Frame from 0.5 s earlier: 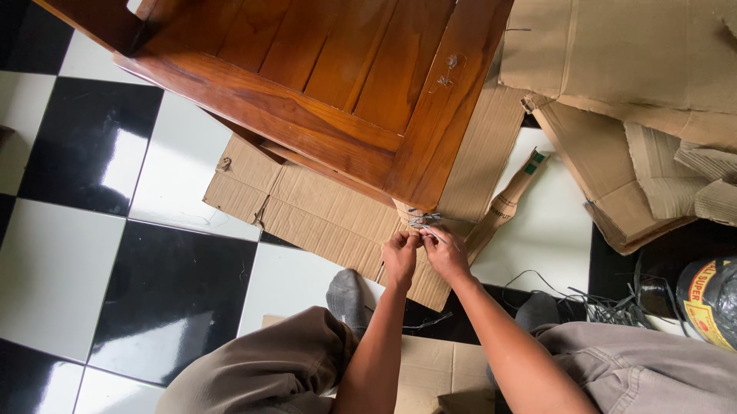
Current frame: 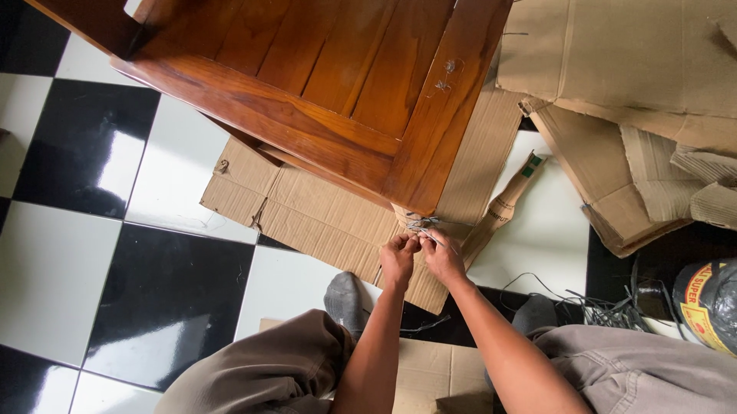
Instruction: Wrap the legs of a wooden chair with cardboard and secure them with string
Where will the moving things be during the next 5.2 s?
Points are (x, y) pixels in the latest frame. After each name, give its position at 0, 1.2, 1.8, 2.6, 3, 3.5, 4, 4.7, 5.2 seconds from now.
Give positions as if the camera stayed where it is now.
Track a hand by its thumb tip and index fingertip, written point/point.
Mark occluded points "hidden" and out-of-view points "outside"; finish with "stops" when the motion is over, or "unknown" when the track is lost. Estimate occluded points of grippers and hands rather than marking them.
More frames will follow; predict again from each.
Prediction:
wooden chair: (322, 78) (322, 78) (322, 78) (322, 78) (322, 78) (322, 78) (322, 78) (289, 17) (281, 13)
thin gray string: (419, 229) (420, 226) (425, 227) (429, 228) (431, 236) (402, 245) stops
flat corrugated cardboard sheet: (337, 224) (337, 224) (337, 224) (337, 224) (337, 224) (337, 224) (337, 224) (333, 206) (344, 210)
left hand: (414, 239)/(416, 238) (405, 235)/(410, 238) (405, 232)/(410, 235) (420, 236)/(420, 236) (418, 235)/(418, 238) (373, 218)/(371, 216) (212, 95)/(240, 105) (223, 46)/(234, 66) (242, 72)/(238, 88)
right hand: (422, 239)/(420, 239) (432, 245)/(433, 244) (432, 244)/(434, 243) (429, 245)/(430, 246) (436, 258)/(436, 258) (458, 224)/(456, 225) (427, 92)/(464, 79) (449, 46)/(476, 25) (454, 44)/(469, 28)

